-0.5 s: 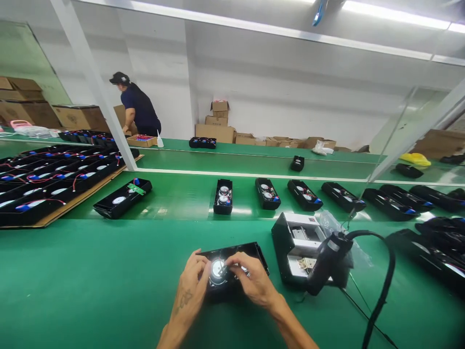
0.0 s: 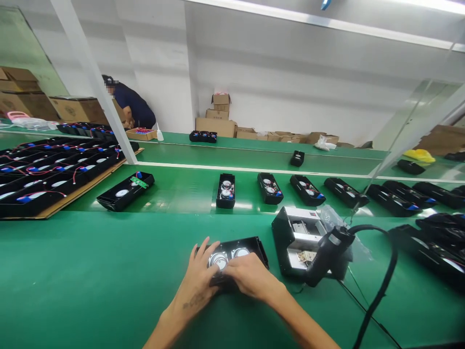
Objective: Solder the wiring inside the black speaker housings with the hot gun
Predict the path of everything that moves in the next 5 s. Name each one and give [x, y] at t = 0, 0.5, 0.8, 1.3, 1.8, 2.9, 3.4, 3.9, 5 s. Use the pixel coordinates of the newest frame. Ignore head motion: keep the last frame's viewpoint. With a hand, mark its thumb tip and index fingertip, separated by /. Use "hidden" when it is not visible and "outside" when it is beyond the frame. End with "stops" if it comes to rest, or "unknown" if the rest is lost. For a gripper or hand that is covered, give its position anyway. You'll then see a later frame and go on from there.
black speaker housing with two drivers: [232, 262] [234, 255] [231, 250] [230, 249] [230, 249] [233, 269] stops
black corded electric driver (hot gun): [328, 256] [328, 256] [328, 256] [328, 256] [328, 256] [386, 259] [322, 261] [309, 257] [388, 250]
left hand: [212, 282]/[220, 272] [220, 277]/[219, 274] [220, 269]/[213, 260] [219, 265]/[211, 252] [219, 264]/[211, 249] [216, 284]/[216, 286] [218, 289]/[221, 291] [220, 289]/[221, 290] [217, 285]/[217, 285]
right hand: [232, 272]/[226, 278] [233, 275]/[225, 275] [232, 263]/[230, 264] [224, 265]/[226, 260] [223, 262]/[227, 257] [344, 241]/[361, 242] [285, 255]/[293, 246] [273, 252]/[280, 244] [341, 234]/[355, 236]

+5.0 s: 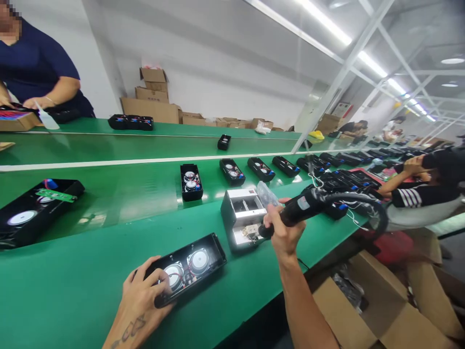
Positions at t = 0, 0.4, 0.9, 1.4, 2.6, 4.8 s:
black speaker housing with two drivers: [186, 269] [187, 269] [183, 266] [182, 266] [166, 277] [139, 190]
black speaker housing with two drivers: [33, 212] [33, 212] [33, 212] [33, 212] [33, 212] [47, 234]
black corded electric driver (hot gun): [294, 211] [280, 226] [242, 233] [231, 250] [196, 252] [261, 229]
left hand: [167, 294]/[166, 295] [168, 294]/[166, 297] [167, 298]/[169, 300] [169, 299]/[168, 302] [177, 295]/[180, 290] [82, 253]/[87, 244]
right hand: [267, 206]/[277, 205] [253, 224]/[261, 217] [215, 242]/[221, 230] [200, 261]/[211, 254] [170, 268]/[182, 249] unknown

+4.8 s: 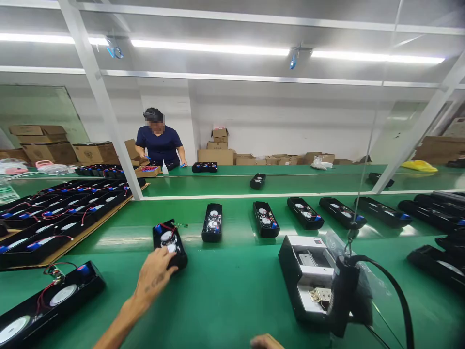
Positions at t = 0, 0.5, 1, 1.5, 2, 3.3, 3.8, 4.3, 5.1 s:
black speaker housing with two drivers: [169, 245] [192, 314] [246, 320] [246, 316] [254, 325] [244, 310] [254, 325] [261, 322] [257, 320]
black corded electric driver (hot gun): [343, 296] [343, 296] [343, 296] [343, 296] [343, 296] [343, 296] [348, 286] [424, 304] [330, 306]

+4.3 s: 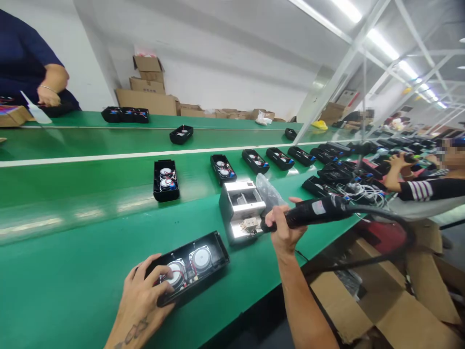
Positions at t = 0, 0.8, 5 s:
black speaker housing with two drivers: [189, 269] [189, 270] [120, 185]
black corded electric driver (hot gun): [307, 213] [245, 238] hidden
left hand: [165, 291]/[167, 292] [171, 293]/[174, 295] [99, 201]/[88, 196]
right hand: [272, 207]/[283, 203] [214, 246]/[222, 228] unknown

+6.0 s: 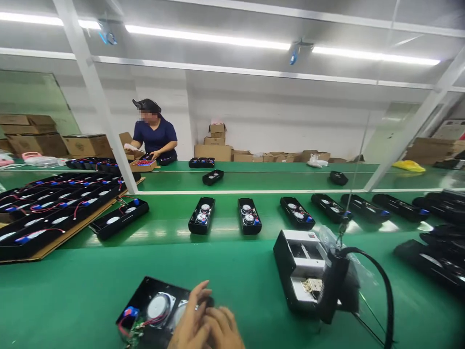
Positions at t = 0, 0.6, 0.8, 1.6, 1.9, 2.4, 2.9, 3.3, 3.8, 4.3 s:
black speaker housing with two drivers: [166, 314] [230, 315] [228, 313] [231, 320] [231, 300] [229, 309] [231, 308] [231, 311] [232, 311] [238, 333]
black corded electric driver (hot gun): [332, 286] [332, 286] [332, 286] [332, 286] [332, 286] [332, 286] [332, 286] [332, 286] [331, 268] [422, 294]
left hand: [205, 320]/[206, 287] [189, 315]/[192, 304] [198, 322]/[198, 299] [213, 348]/[224, 333] [220, 334]/[216, 311] [222, 329]/[212, 309] [220, 325]/[211, 307] [220, 329]/[209, 308] [212, 341]/[206, 337] outside

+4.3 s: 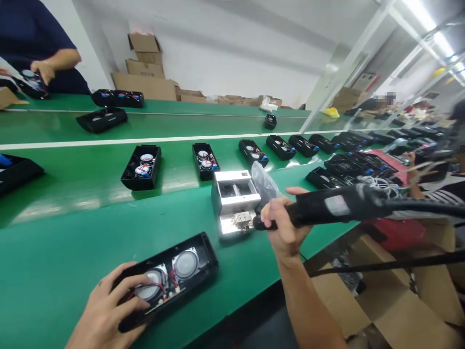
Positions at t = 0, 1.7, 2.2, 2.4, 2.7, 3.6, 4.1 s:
black speaker housing with two drivers: [166, 280] [180, 273] [182, 275] [180, 275] [181, 275] stops
black corded electric driver (hot gun): [320, 207] hidden [202, 270] [227, 251] [249, 234] [293, 199] [260, 243]
left hand: [145, 307]/[144, 307] [162, 295]/[170, 297] [164, 298]/[167, 302] [165, 297]/[171, 296] [163, 299]/[166, 304] [156, 295]/[161, 296] [158, 296]/[162, 300]

